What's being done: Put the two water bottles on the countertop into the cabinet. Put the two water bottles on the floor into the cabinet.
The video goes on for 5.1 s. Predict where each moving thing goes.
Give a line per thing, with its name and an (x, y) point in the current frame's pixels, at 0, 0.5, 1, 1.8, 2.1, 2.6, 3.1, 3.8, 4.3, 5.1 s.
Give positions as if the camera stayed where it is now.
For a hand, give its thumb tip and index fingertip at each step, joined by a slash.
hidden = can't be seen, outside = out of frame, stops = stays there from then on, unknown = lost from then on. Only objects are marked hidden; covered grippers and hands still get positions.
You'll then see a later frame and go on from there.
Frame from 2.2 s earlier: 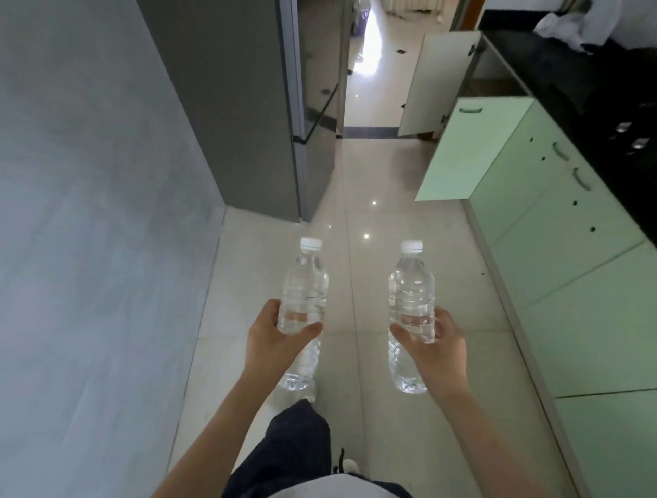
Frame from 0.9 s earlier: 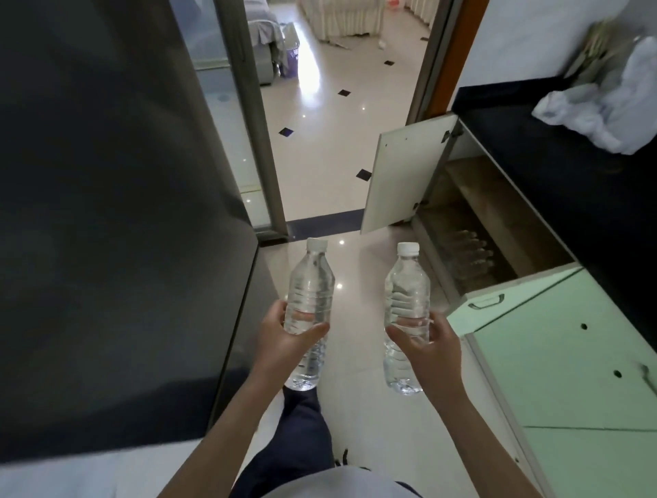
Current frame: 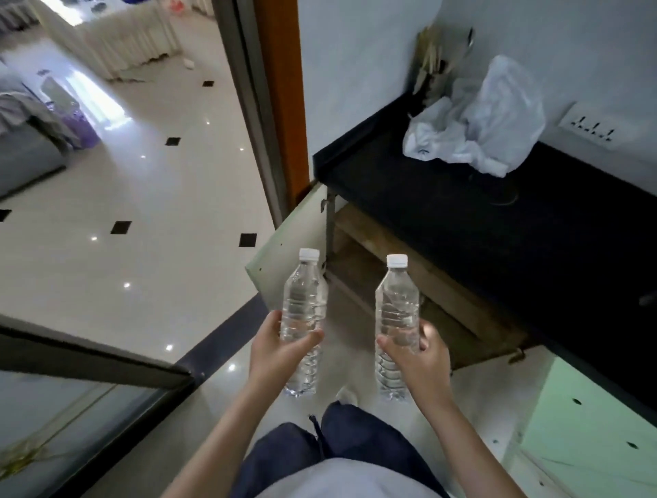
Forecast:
clear water bottle with white cap: (304, 320) (354, 236) (345, 277) (372, 286) (389, 284) (402, 285) (400, 287) (395, 285) hidden hidden
clear water bottle with white cap: (396, 327) (428, 266) (396, 303) (395, 308) (414, 307) (421, 314) (420, 313) (412, 300) hidden hidden
left hand: (321, 336)/(303, 322) (363, 253)/(352, 239) (350, 288)/(342, 279) (375, 292)/(372, 289) (393, 289)/(391, 282) (407, 288)/(404, 286) (399, 293)/(402, 285) (382, 295)/(383, 289) (390, 262)/(398, 256) (446, 453)/(470, 444)
right hand: (379, 338)/(398, 324) (408, 268)/(430, 268) (382, 305)/(398, 304) (385, 305)/(394, 308) (407, 305)/(410, 306) (415, 310)/(417, 314) (415, 310)/(420, 311) (403, 314)/(411, 314) (430, 305)/(442, 311) outside

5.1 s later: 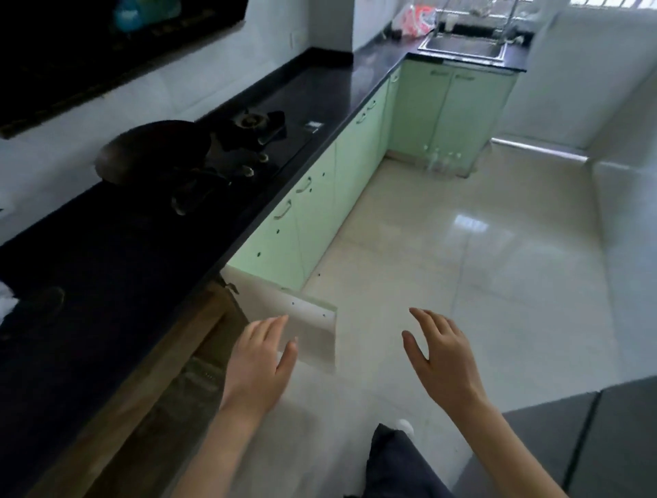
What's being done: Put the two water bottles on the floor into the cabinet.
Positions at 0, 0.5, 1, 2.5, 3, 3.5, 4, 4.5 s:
left hand: (293, 337)/(287, 321) (476, 232)/(463, 228) (474, 155)/(467, 156) (465, 65)/(460, 69) (454, 120)/(449, 122) (438, 174)/(434, 172) (441, 173)/(436, 164) (447, 170)/(443, 164)
right hand: (407, 333)/(412, 314) (543, 240)/(544, 237) (521, 165)/(523, 170) (491, 67)/(493, 72) (472, 123)/(479, 122) (452, 176)/(457, 174) (447, 173)/(456, 168) (448, 171)/(454, 167)

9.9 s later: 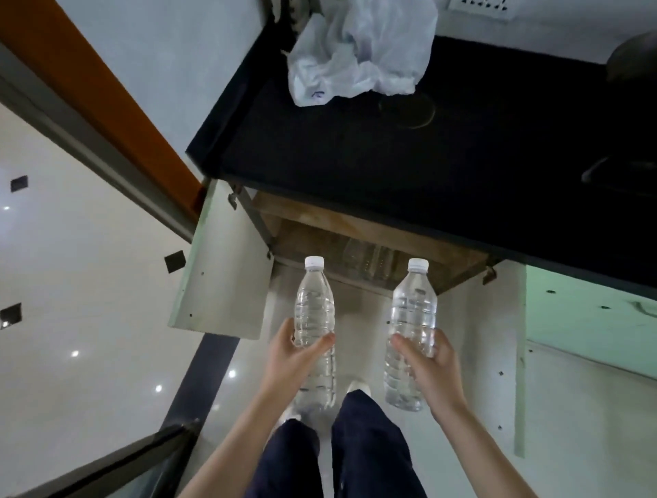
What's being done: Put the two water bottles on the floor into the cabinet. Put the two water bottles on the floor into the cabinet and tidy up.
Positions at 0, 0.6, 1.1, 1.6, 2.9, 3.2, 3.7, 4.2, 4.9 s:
clear water bottle with green-logo cap: (314, 334) (307, 281) (324, 261) (335, 245) hidden hidden hidden hidden hidden
clear water bottle with white cap: (411, 335) (350, 294) (361, 277) (376, 255) hidden hidden hidden hidden hidden
left hand: (334, 339)/(321, 325) (315, 282)/(308, 279) (331, 263)/(328, 261) (343, 245)/(338, 247) (329, 267)/(328, 258) (325, 258)/(335, 236) (324, 389)/(355, 348) outside outside
right hand: (393, 337)/(404, 333) (340, 294)/(350, 291) (352, 279)/(360, 276) (368, 255)/(372, 256) (370, 281)/(382, 275) (388, 286)/(412, 274) outside outside outside

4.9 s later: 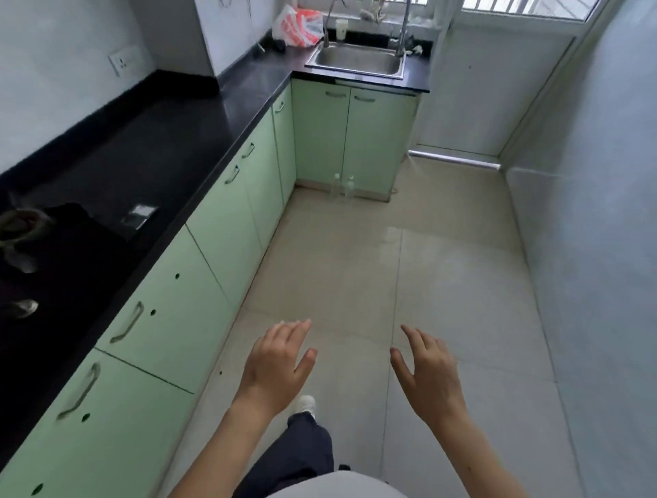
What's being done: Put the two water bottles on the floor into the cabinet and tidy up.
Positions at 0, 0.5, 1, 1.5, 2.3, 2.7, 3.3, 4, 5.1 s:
clear water bottle with white cap: (336, 186) (336, 186) (336, 186) (336, 186) (336, 186) (336, 186) (335, 186) (331, 181) (315, 37)
clear water bottle with green-logo cap: (349, 188) (349, 188) (349, 188) (349, 188) (349, 188) (349, 188) (350, 188) (352, 178) (338, 37)
left hand: (312, 347)/(306, 328) (329, 176)/(324, 174) (360, 111)/(352, 114) (337, 102)/(331, 107) (336, 179)/(331, 178) (332, 202)/(326, 198) (339, 196)/(333, 191) (336, 195)/(330, 193) (321, 55)/(313, 63)
right hand: (395, 349)/(402, 335) (397, 188)/(406, 188) (408, 111)/(412, 112) (376, 100)/(381, 103) (356, 178)/(359, 177) (351, 203)/(356, 199) (345, 198)/(350, 192) (346, 192)/(352, 188) (336, 56)/(338, 57)

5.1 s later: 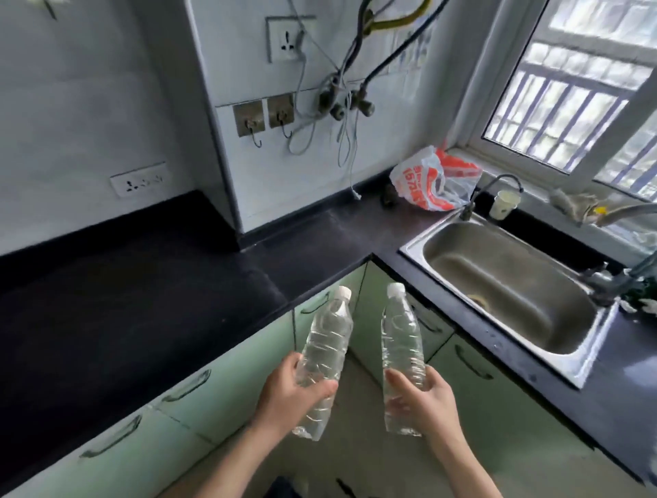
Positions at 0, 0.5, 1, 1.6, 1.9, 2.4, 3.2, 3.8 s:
clear water bottle with white cap: (322, 362) outside hidden hidden hidden hidden hidden hidden
clear water bottle with green-logo cap: (402, 359) (349, 494) hidden hidden hidden hidden hidden hidden
left hand: (335, 384)/(320, 373) outside unknown
right hand: (388, 378)/(397, 375) outside/(346, 482) outside unknown

